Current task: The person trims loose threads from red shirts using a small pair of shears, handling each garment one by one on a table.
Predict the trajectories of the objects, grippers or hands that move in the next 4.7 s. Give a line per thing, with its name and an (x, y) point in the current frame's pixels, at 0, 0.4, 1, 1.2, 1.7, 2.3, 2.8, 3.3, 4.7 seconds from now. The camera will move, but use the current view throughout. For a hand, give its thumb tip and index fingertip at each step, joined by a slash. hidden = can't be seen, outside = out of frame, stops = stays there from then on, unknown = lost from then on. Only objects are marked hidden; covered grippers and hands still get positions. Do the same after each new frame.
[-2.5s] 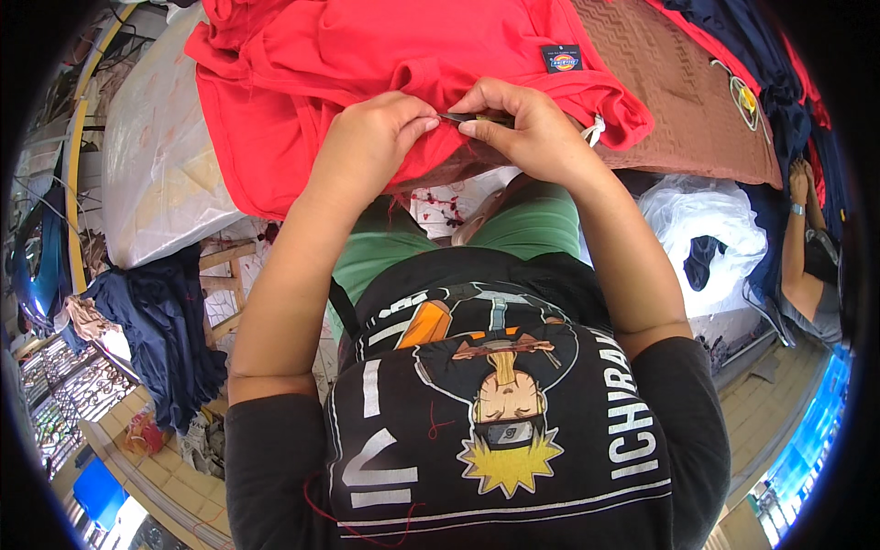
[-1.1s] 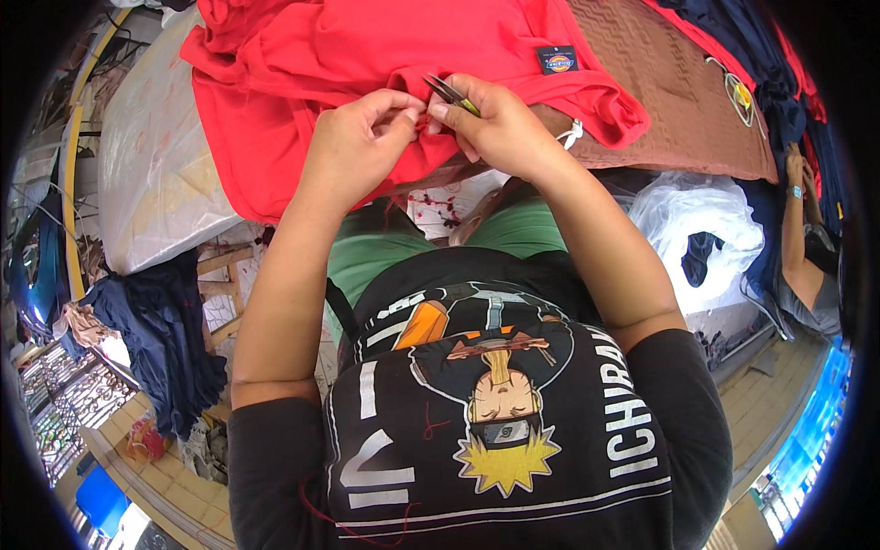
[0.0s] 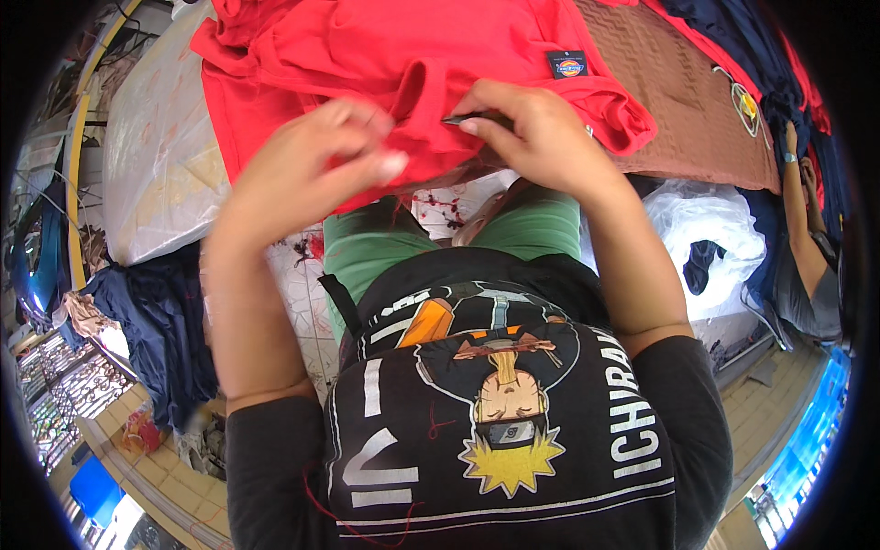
red sleeveless shirt: (413, 80) (405, 88) (408, 86) (408, 87) (412, 81) (416, 82) (412, 95) (417, 77) (425, 63)
small black and yellow thread snips: (476, 118) (477, 101) (468, 121) (464, 126) (463, 125) (495, 114) (497, 119) (506, 136) (543, 96)
left hand: (382, 158)/(376, 147) (409, 163)/(441, 134) (414, 109)/(413, 109) (418, 109)/(415, 110) (431, 114)/(424, 109) (443, 192)/(433, 167) (257, 305)/(249, 290) (421, 160)/(429, 129) (439, 80)/(439, 87)
right hand: (469, 125)/(465, 108) (472, 107)/(464, 94) (460, 128)/(454, 122) (458, 133)/(449, 122) (456, 136)/(449, 116) (481, 129)/(475, 100) (485, 128)/(476, 104) (504, 143)/(470, 115) (486, 103)/(488, 85)

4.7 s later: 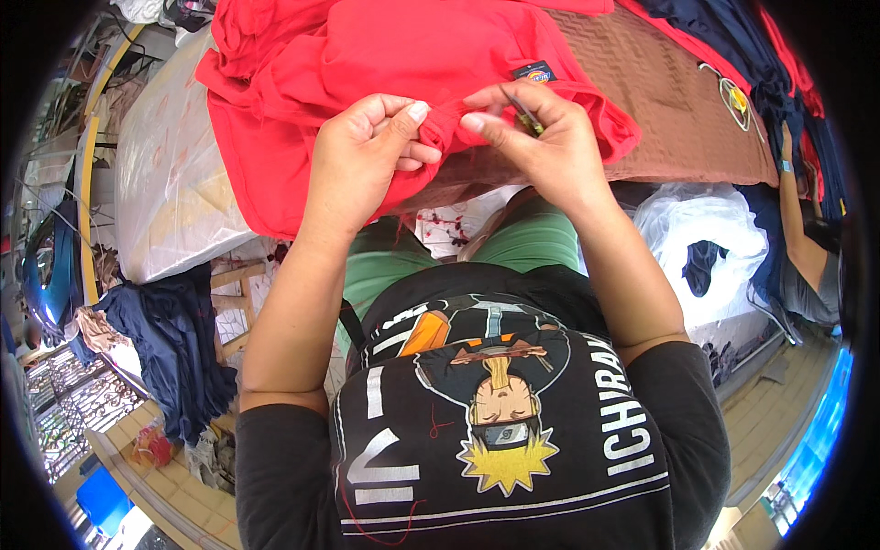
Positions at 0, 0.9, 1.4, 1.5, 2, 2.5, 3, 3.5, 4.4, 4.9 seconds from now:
red sleeveless shirt: (413, 89) (413, 88) (408, 87) (408, 87) (407, 86) (411, 86) (413, 90) (416, 95) (424, 129) (424, 129)
small black and yellow thread snips: (524, 113) (477, 116) (509, 84) (503, 113) (487, 137) (522, 137) (512, 147) (514, 157) (652, 113) (593, 103)
left hand: (425, 105)/(427, 111) (450, 132)/(439, 124) (427, 108)/(431, 109) (421, 104)/(430, 108) (433, 109)/(437, 112) (453, 125)/(457, 128) (458, 129)/(459, 134) (464, 143)/(461, 144) (375, 161)/(370, 139) (430, 459)/(430, 436)
right hand: (470, 123)/(472, 106) (468, 124)/(466, 101) (488, 100)/(500, 59) (493, 127)/(491, 96) (484, 154)/(477, 127) (520, 149)/(504, 129) (505, 162)/(501, 142) (507, 176)/(502, 154) (629, 123)/(623, 90) (660, 513)/(615, 524)

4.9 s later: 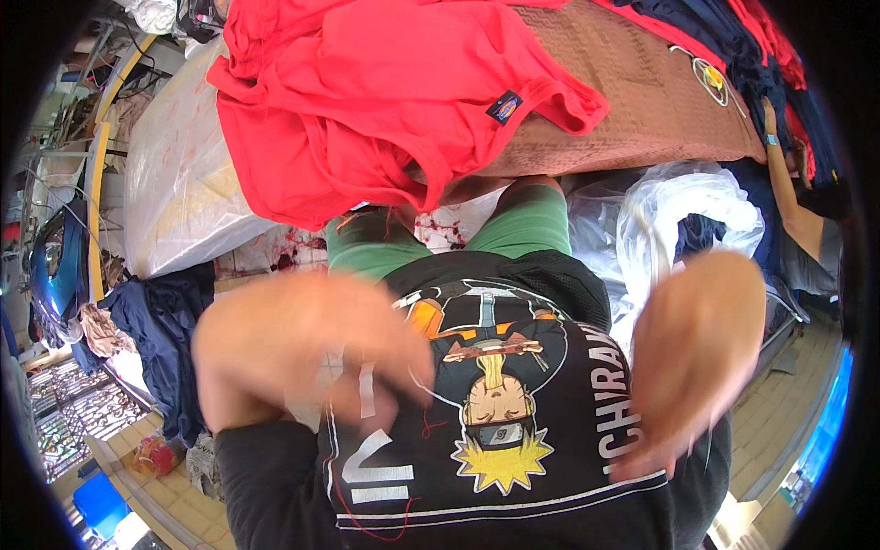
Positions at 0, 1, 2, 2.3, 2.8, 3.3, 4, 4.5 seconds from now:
red sleeveless shirt: (392, 113) (365, 101) (391, 78) (415, 87) (397, 94) (402, 93) (408, 102) (409, 95)
small black and yellow thread snips: (531, 69) (461, 87) (577, 13) (606, 0) (520, 70) (479, 109) (462, 103) (442, 107)
left hand: (405, 395)/(407, 377) (367, 91)/(355, 66) (358, 166)/(365, 149) (330, 180)/(334, 164) (326, 78)/(321, 67) (396, 149)/(389, 134) (400, 117)/(398, 118) (404, 100)/(399, 105)
right hand: (677, 447)/(624, 464) (454, 91)/(455, 66) outside (599, 5)/outside (527, 73)/(506, 57) (472, 120)/(452, 107) (438, 115)/(443, 111) (432, 115)/(430, 108)

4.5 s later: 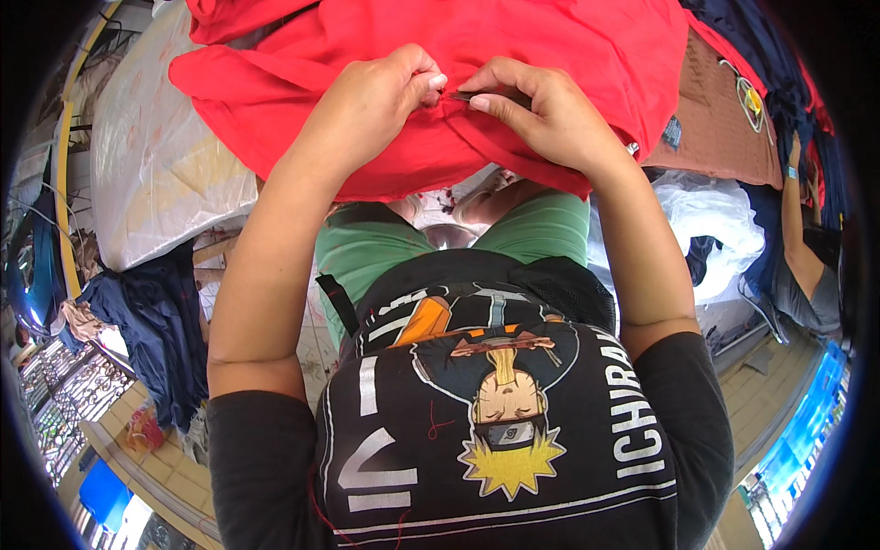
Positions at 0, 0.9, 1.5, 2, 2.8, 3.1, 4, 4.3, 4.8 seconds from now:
red sleeveless shirt: (447, 71) (436, 72) (435, 81) (433, 82) (427, 102) (432, 84) (436, 98) (433, 103) (427, 78)
small black and yellow thread snips: (488, 95) (470, 91) (470, 130) (462, 133) (538, 91) (534, 106) (582, 136) (451, 187) (462, 124)
left hand: (441, 78)/(430, 80) (430, 144)/(406, 108) (411, 156)/(408, 142) (404, 136)/(404, 133) (370, 258)/(360, 249) (412, 201)/(402, 190) (380, 184)/(405, 187) (357, 196)/(384, 193) (409, 150)/(392, 116)
right hand: (475, 105)/(471, 92) (462, 107)/(455, 79) (466, 140)/(455, 124) (462, 143)/(448, 120) (520, 107)/(515, 74) (521, 120)/(516, 85) (561, 145)/(562, 110) (432, 202)/(414, 174) (428, 136)/(426, 128)

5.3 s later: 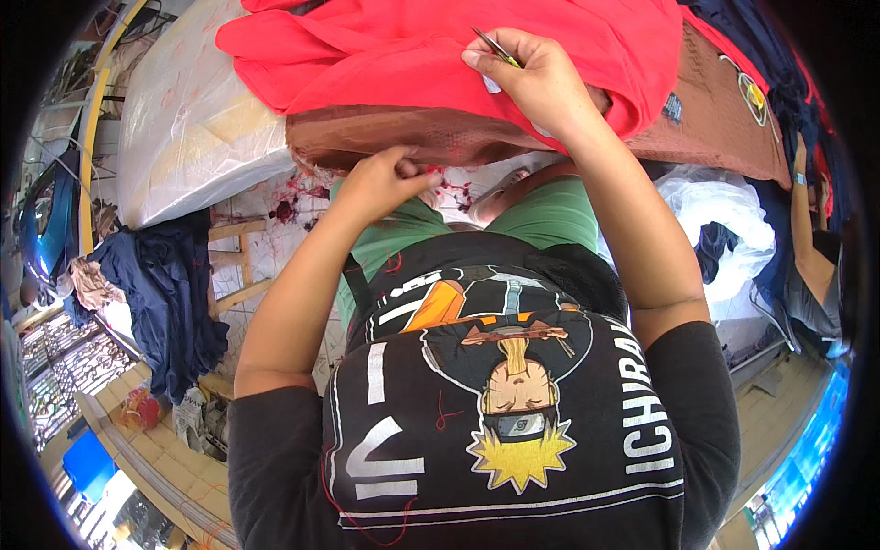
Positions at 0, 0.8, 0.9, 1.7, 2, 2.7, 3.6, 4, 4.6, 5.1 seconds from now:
small black and yellow thread snips: (498, 49) (493, 67) (494, 67) (549, 51) (590, 33) (592, 20) (596, 50) (368, 144) (358, 94) (693, 50)
left hand: (431, 180)/(412, 158) (452, 149)/(453, 153) (445, 167)/(440, 166) (273, 292)/(267, 293) (251, 360)/(249, 364) (282, 238)/(268, 226) (266, 308)/(269, 312) (275, 329)/(277, 332) (246, 330)/(237, 311) (292, 147)/(287, 93)
right hand: (463, 57)/(464, 59) (459, 72)/(463, 75) (459, 74)/(464, 77) (514, 54)/(506, 43) (571, 34)/(558, 23) (565, 23)/(566, 15) (565, 51)/(563, 37) (377, 154)/(369, 128) (370, 99)/(355, 81) (696, 63)/(682, 38)

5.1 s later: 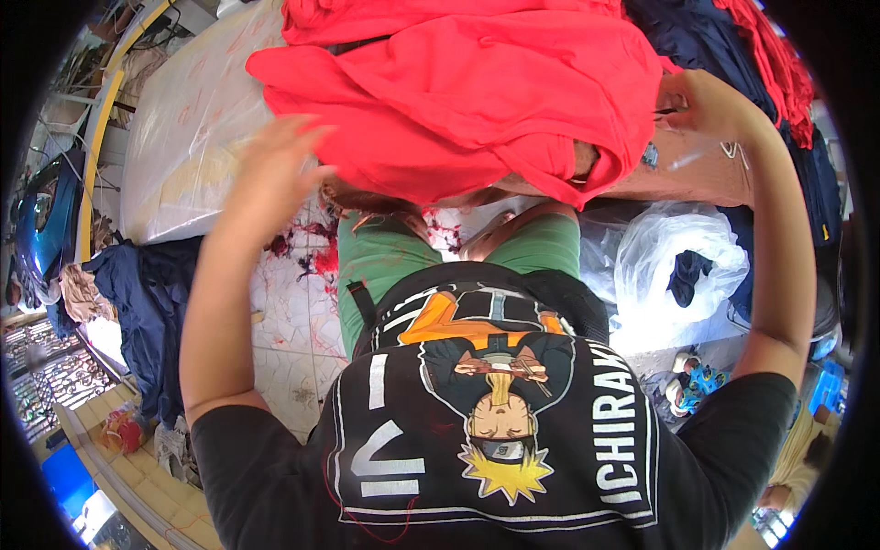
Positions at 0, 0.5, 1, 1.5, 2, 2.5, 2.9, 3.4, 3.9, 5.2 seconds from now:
red sleeveless shirt: (467, 110) (483, 111) (492, 105) (508, 105) (494, 106) (497, 108) (497, 108) (503, 109) (501, 108) (499, 100)
small black and yellow thread snips: (671, 109) (526, 122) (547, 97) (598, 86) (564, 110) (568, 108) (594, 116) (574, 141) (566, 154) (583, 147)
left hand: (324, 179)/(324, 127) (474, 113)/(470, 94) (533, 118)/(518, 70) (483, 116)/(514, 80) (511, 135)/(508, 103) (527, 133)/(524, 121) (532, 138)/(526, 142) (538, 116)/(530, 125) (536, 121)/(528, 128) (527, 130)/(521, 130)
right hand: (673, 121)/(663, 99) (513, 132)/(513, 113) (527, 101)/(528, 84) (563, 78)/(562, 85) (530, 107)/(528, 100) (533, 101)/(533, 101) (587, 130)/(586, 104) (582, 153)/(574, 130) (578, 167)/(562, 143) (556, 149)/(554, 134)

